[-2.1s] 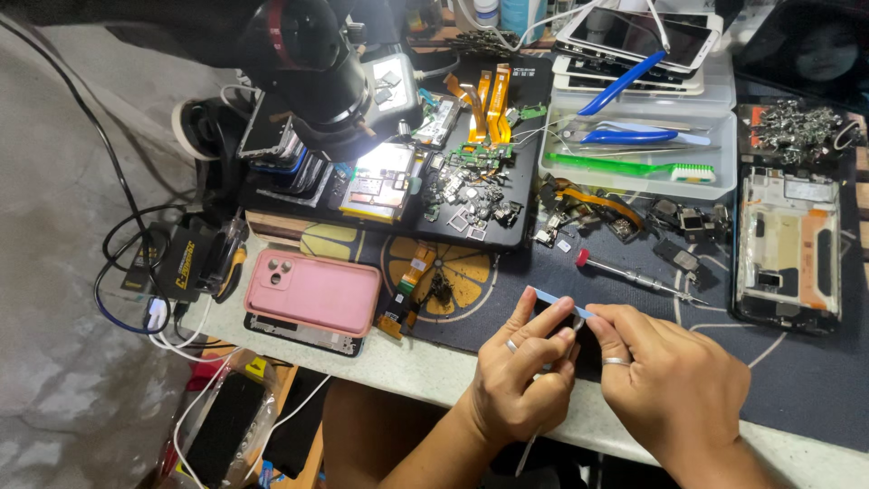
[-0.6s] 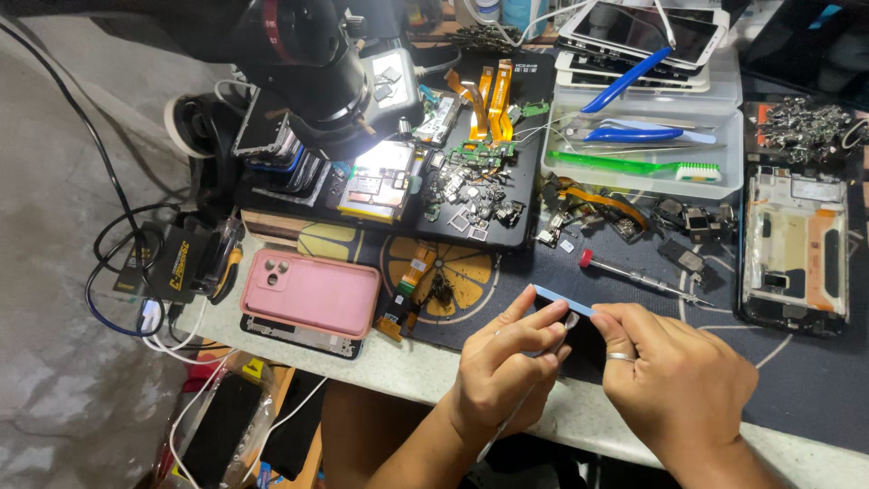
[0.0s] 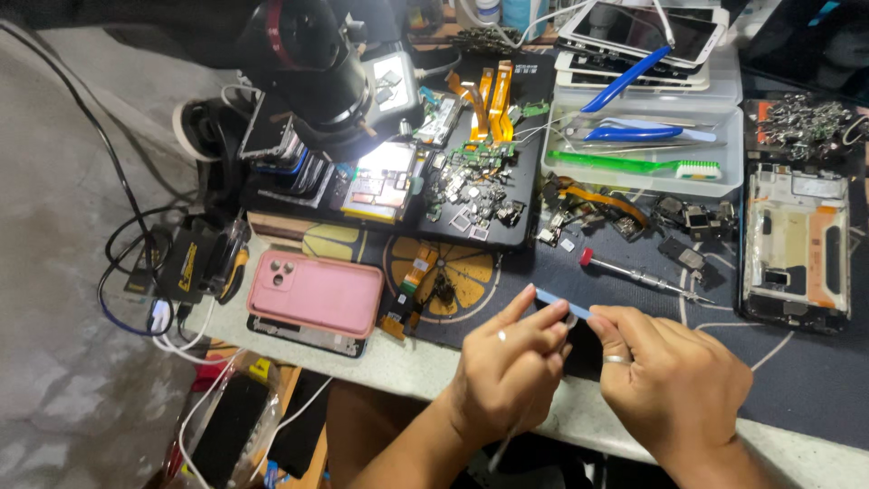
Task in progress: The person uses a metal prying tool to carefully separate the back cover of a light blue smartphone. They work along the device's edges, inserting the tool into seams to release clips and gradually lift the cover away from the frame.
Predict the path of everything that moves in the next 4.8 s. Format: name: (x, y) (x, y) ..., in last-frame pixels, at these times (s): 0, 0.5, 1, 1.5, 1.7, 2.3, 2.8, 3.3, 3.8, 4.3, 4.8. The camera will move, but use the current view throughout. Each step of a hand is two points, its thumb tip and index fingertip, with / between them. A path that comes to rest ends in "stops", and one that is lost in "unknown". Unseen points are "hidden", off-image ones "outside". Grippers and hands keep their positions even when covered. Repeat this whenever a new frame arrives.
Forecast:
light blue smartphone: (578, 315) (577, 315) (582, 319) (604, 331) (603, 331) (596, 336) (594, 330) (593, 329) stops
metal prying tool: (517, 424) (521, 437) (519, 427) (540, 434) (552, 441) (538, 421) (539, 416) (537, 415) (527, 399) (530, 410) (515, 392)
left hand: (559, 348)/(548, 361) (557, 347)/(541, 370) (563, 343)/(545, 362) (583, 352)/(567, 373) (586, 348)/(568, 374) (577, 354)/(561, 370) (572, 357)/(559, 373) (574, 351)/(553, 371) (575, 345)/(545, 366) (574, 352)/(551, 373) (573, 355)/(538, 364)
right hand: (597, 316)/(601, 321) (594, 318)/(601, 321) (588, 318)/(602, 319) (619, 334)/(636, 334) (615, 333)/(630, 333) (595, 339)/(594, 313) (596, 329)/(599, 319) stops

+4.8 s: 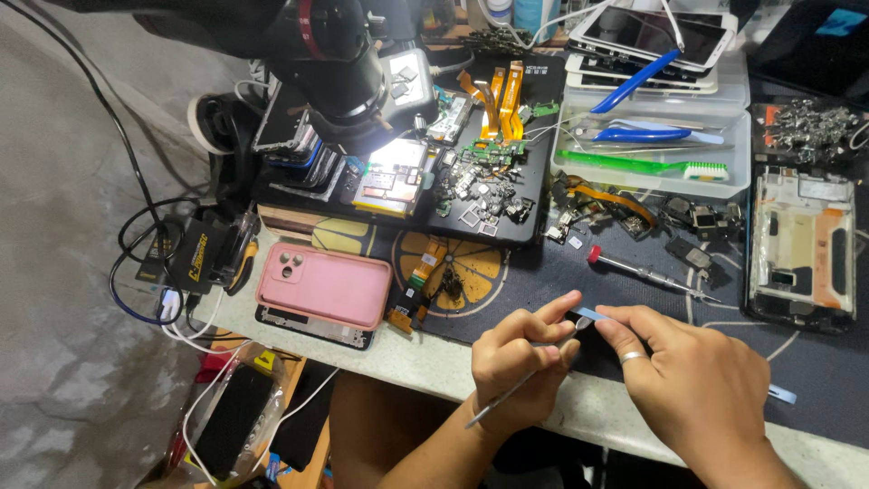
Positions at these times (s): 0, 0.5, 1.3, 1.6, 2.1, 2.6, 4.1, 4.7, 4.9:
metal prying tool: (523, 380) (539, 390) (526, 386) (529, 389) (562, 411) (538, 399) (526, 377) (543, 393) (524, 370)
left hand: (580, 345)/(546, 353) (585, 343)/(559, 361) (578, 345)/(548, 360) (577, 348)/(549, 361) (585, 343)/(575, 362) (579, 336)/(558, 357) (579, 330)/(553, 347) (584, 321)/(568, 346) (577, 323)/(551, 339)

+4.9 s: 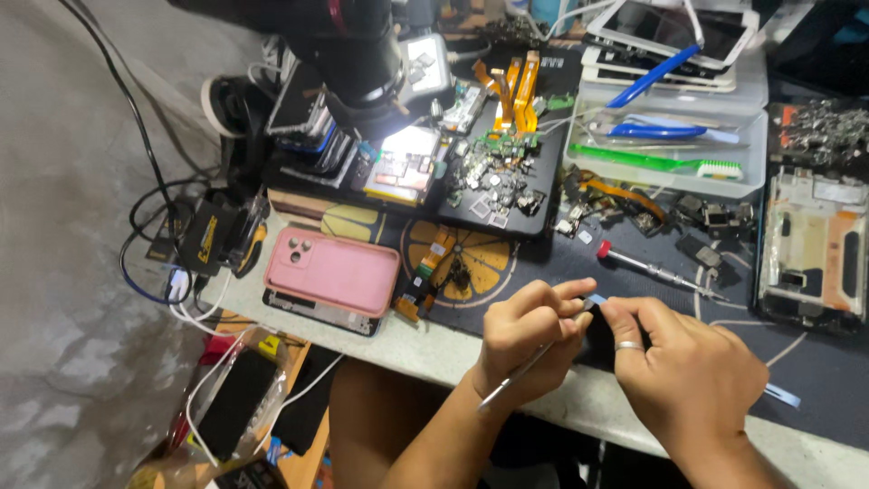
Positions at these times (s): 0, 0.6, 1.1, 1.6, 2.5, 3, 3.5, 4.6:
light blue smartphone: (597, 315) (657, 334) (651, 335) (658, 333) (657, 333) (658, 341) (669, 337) (625, 330)
metal prying tool: (532, 360) (540, 378) (585, 405) (584, 401) (597, 406) (572, 394) (585, 395) (597, 427)
left hand: (587, 314)/(560, 330) (586, 323)/(563, 342) (627, 349)/(604, 373) (633, 354)/(603, 375) (641, 356)/(620, 376) (641, 351)/(627, 362) (642, 344)/(626, 364) (650, 373)/(617, 403)
right hand: (612, 301)/(623, 311) (707, 370)/(680, 347) (680, 357)/(679, 343) (690, 347)/(692, 347) (690, 346)/(695, 357) (713, 354)/(682, 341) (727, 377)/(704, 350) (697, 364)/(672, 349)

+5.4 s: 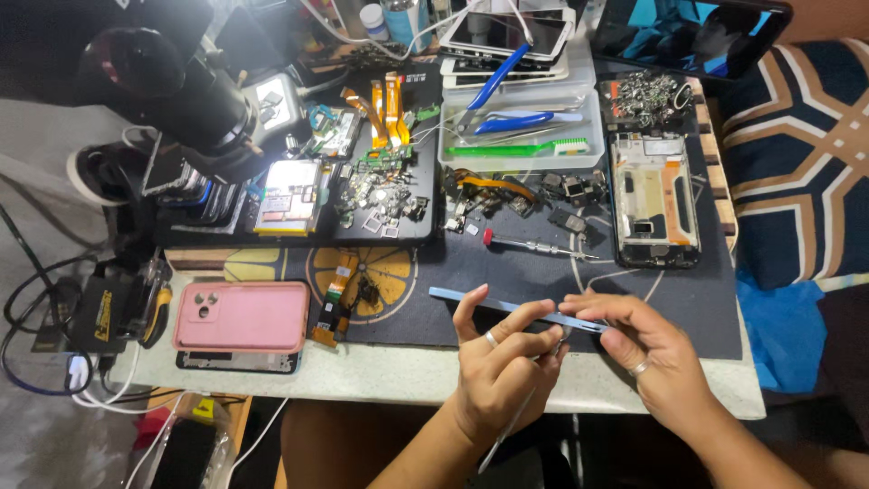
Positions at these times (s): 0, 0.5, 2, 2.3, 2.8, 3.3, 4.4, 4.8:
light blue smartphone: (513, 308) (509, 303) (488, 299) (489, 295) (485, 293) (498, 294) stops
metal prying tool: (523, 405) (531, 422) (518, 413) (516, 399) (524, 395) (546, 402) (538, 399) (537, 394)
left hand: (561, 341)/(539, 366) (583, 346)/(563, 365) (569, 344)/(544, 370) (570, 336)/(548, 359) (575, 334)/(564, 352) (582, 330)/(565, 366) (587, 326)/(561, 366) (589, 334)/(572, 353)
right hand: (602, 329)/(582, 316) (606, 327)/(582, 314) (586, 329)/(567, 320) (586, 321)/(565, 318) stops

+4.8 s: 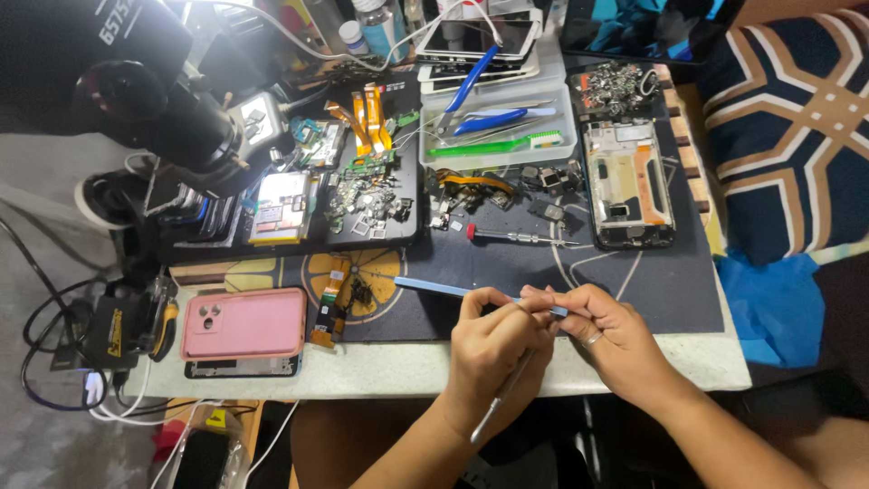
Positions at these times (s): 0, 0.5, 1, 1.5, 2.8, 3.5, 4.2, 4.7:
light blue smartphone: (472, 293) (466, 286) (581, 273) (588, 263) (590, 266) (578, 276) (587, 274) (588, 284)
metal prying tool: (509, 383) (490, 393) (482, 349) (515, 291) (509, 280) (462, 342) (459, 342) (483, 339)
left hand: (556, 322)/(540, 341) (541, 323)/(517, 348) (525, 303)/(486, 314) (521, 287)/(497, 330) (512, 271)/(493, 314) (500, 279)/(469, 310) (523, 286)/(483, 310) (506, 287)/(480, 326)
right hand: (562, 316)/(545, 306) (552, 317)/(539, 300) (573, 277)/(583, 243) (564, 264)/(578, 243) (562, 259)/(587, 248) (559, 283)/(572, 254) (563, 291)/(578, 273) (564, 293)/(575, 275)

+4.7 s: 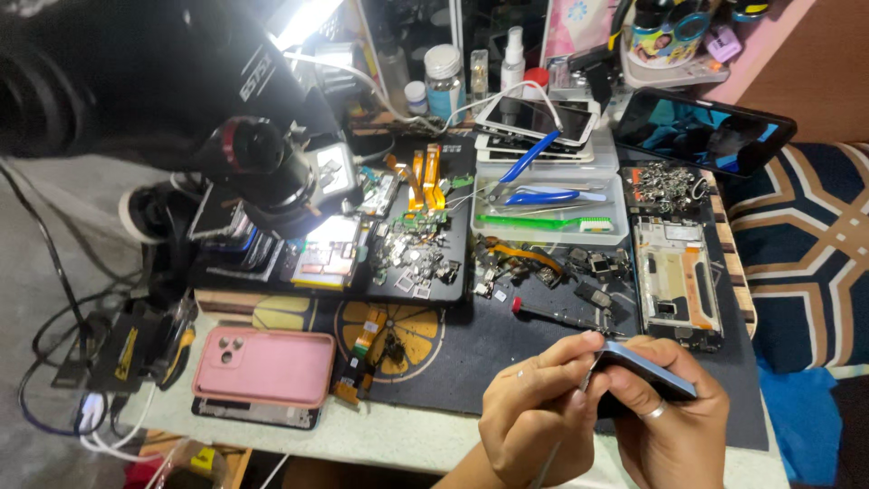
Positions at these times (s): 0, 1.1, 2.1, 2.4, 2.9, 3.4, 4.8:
metal prying tool: (566, 424) (548, 452) (548, 433) (553, 433) (540, 430) (547, 425) (557, 452)
left hand: (593, 374)/(561, 409) (593, 392)/(559, 428) (603, 377)/(568, 398) (599, 374)/(566, 402) (610, 374)/(572, 394) (610, 373)/(573, 386) (602, 382)/(580, 410)
right hand: (615, 375)/(627, 359) (606, 386)/(622, 373) (616, 373)/(622, 359) (615, 378)/(624, 360) (618, 384)/(628, 375) (624, 376)/(634, 372) (615, 387)/(626, 381)

